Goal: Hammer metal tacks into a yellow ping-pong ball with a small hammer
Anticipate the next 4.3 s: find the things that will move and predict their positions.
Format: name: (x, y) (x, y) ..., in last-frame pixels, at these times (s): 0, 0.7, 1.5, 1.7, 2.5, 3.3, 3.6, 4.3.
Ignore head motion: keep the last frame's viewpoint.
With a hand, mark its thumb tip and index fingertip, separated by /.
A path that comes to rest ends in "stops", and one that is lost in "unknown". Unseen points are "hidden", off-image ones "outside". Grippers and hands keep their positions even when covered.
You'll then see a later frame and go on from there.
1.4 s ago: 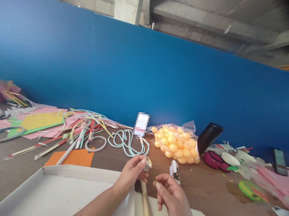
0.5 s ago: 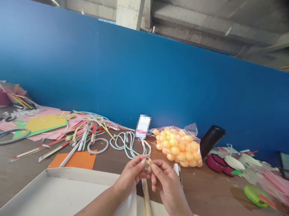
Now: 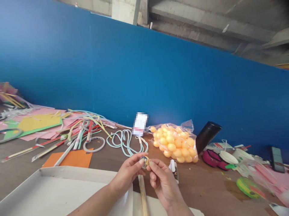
yellow ping-pong ball studded with tacks: (145, 163) (145, 163) (145, 165) (145, 165) (145, 165) (145, 164) (143, 163) (138, 158)
small wooden-handled hammer: (143, 195) (143, 195) (143, 195) (143, 195) (143, 195) (143, 195) (142, 189) (167, 168)
left hand: (145, 160)/(148, 154) (145, 161)/(149, 155) (146, 161)/(149, 156) (145, 161)/(149, 155) (146, 162)/(149, 156) (143, 159)/(148, 156) (143, 158)/(145, 155) (139, 155)/(140, 150)
right hand: (151, 162)/(149, 162) (151, 163)/(151, 167) (150, 162)/(151, 168) (150, 163)/(151, 168) (150, 164)/(151, 168) (152, 162)/(151, 166) (144, 199)/(145, 187) (162, 173)/(160, 165)

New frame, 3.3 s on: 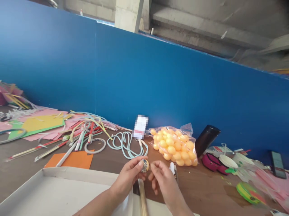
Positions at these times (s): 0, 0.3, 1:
yellow ping-pong ball studded with tacks: (144, 166) (143, 165) (138, 160)
small wooden-handled hammer: (143, 198) (142, 192) (166, 170)
left hand: (143, 161)/(148, 158) (143, 160)/(145, 157) (139, 157)/(140, 153)
right hand: (152, 164)/(150, 168) (143, 202)/(144, 190) (162, 175)/(160, 168)

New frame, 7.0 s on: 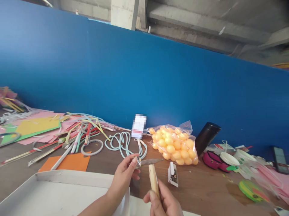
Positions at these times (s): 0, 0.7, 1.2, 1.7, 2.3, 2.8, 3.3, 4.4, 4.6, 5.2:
yellow ping-pong ball studded with tacks: (137, 163) (137, 161) (136, 162) (138, 163) (151, 178) stops
small wooden-handled hammer: (154, 181) (151, 183) (147, 188) (144, 187) (148, 203) stops
left hand: (137, 158)/(139, 154) (137, 157)/(139, 155) (136, 157)/(138, 154) (139, 159)/(140, 155) (152, 182)/(154, 171) (152, 184)/(155, 170) (153, 185)/(155, 171) (152, 178)/(154, 170) (152, 177)/(154, 170) (152, 183)/(153, 171)
right hand: (151, 188)/(149, 177) (149, 188)/(148, 179) (144, 190)/(142, 182) (146, 196)/(146, 181) (157, 180)/(151, 176) (156, 179)/(150, 179) (155, 181)/(150, 184) (156, 180)/(149, 187) (155, 179)/(149, 187) (156, 180)/(149, 190)

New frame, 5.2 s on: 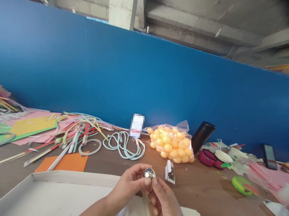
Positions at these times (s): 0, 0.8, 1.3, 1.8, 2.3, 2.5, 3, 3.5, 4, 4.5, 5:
yellow ping-pong ball studded with tacks: (149, 175) (142, 167) (143, 169) (143, 167) (141, 163) (141, 163) (145, 169) (147, 172) (148, 174) stops
metal tack: hidden hidden hidden hidden hidden hidden (147, 178) (153, 175) (154, 177) stops
left hand: (150, 180)/(151, 169) (145, 167)/(145, 163) (145, 169)/(145, 164) (145, 166)/(145, 163) (139, 161)/(143, 161) (139, 161)/(143, 161) (144, 167)/(148, 165) (146, 172)/(150, 163) (147, 175)/(150, 165) stops
right hand: (153, 177)/(147, 187) (175, 171)/(172, 168) (172, 171)/(169, 173) (177, 165)/(177, 166) (147, 178)/(146, 180) (149, 175)/(149, 186) (150, 177)/(149, 178) (156, 175)/(154, 174) (157, 175)/(155, 177) (157, 177)/(155, 180) (156, 176)/(156, 180)

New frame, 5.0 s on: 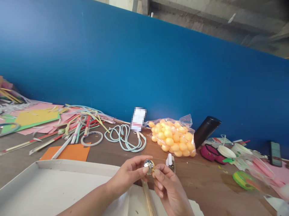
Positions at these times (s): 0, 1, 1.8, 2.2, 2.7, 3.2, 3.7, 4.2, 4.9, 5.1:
right hand: (157, 169)/(157, 172) (157, 170)/(158, 174) (156, 170)/(157, 173) (155, 171)/(158, 176) (156, 168)/(157, 173) (157, 168)/(157, 174) (154, 167)/(156, 169) (155, 168)/(154, 167) stops

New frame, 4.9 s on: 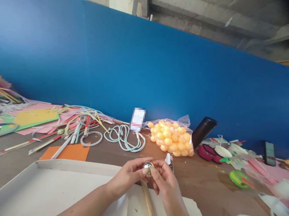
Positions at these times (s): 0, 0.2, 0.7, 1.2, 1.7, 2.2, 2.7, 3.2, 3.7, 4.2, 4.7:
yellow ping-pong ball studded with tacks: (149, 169) (150, 168) (144, 162) (143, 161) (138, 153) (135, 150) stops
small wooden-handled hammer: (147, 195) (147, 195) (147, 195) (143, 183) (145, 178) (154, 165) (151, 167) (148, 166) (150, 166) stops
left hand: (148, 168)/(152, 160) (147, 167)/(153, 159) (141, 157)/(148, 154) (142, 158)/(147, 153) (139, 151)/(141, 148) (136, 147)/(136, 145) stops
right hand: (153, 166)/(151, 166) (159, 165)/(153, 166) (159, 165)/(155, 173) (142, 184)/(143, 178) (146, 187)/(144, 182) (151, 171)/(151, 169) (151, 176)/(150, 164) (150, 177)/(148, 165) (151, 176)/(149, 165) stops

